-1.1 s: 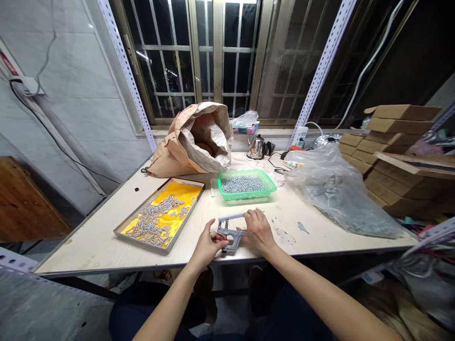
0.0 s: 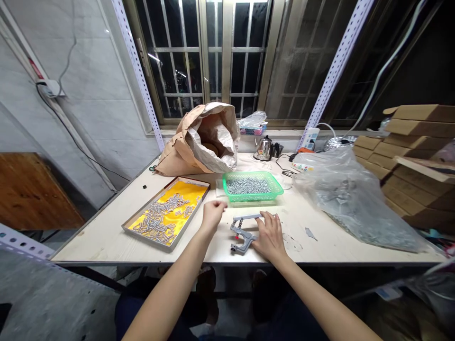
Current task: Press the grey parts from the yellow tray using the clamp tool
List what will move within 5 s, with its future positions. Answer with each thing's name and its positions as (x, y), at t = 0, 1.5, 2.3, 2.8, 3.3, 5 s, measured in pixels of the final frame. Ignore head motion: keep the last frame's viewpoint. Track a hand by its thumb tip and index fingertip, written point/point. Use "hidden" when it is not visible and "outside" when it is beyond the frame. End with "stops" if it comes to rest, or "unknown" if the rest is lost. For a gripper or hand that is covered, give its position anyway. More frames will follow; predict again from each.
grey metal clamp tool: (247, 232) (241, 230) (242, 232) (240, 233) (241, 227) (235, 148)
left hand: (228, 201)/(229, 205) (231, 235)/(229, 236) (233, 242)/(233, 245) (232, 244)/(231, 245) (223, 233)/(227, 235) (254, 276)/(283, 262)
right hand: (250, 234)/(255, 220) (248, 229)/(249, 214) (252, 233)/(251, 213) (249, 228)/(249, 220) (249, 228)/(252, 225) (236, 156)/(246, 149)

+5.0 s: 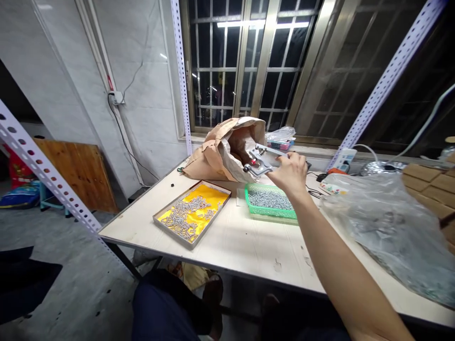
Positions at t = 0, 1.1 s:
grey metal clamp tool: (265, 161) (267, 237)
left hand: (279, 292)/(312, 286) (248, 239)/(244, 241)
right hand: (267, 168)/(277, 163) (275, 239)/(277, 227)

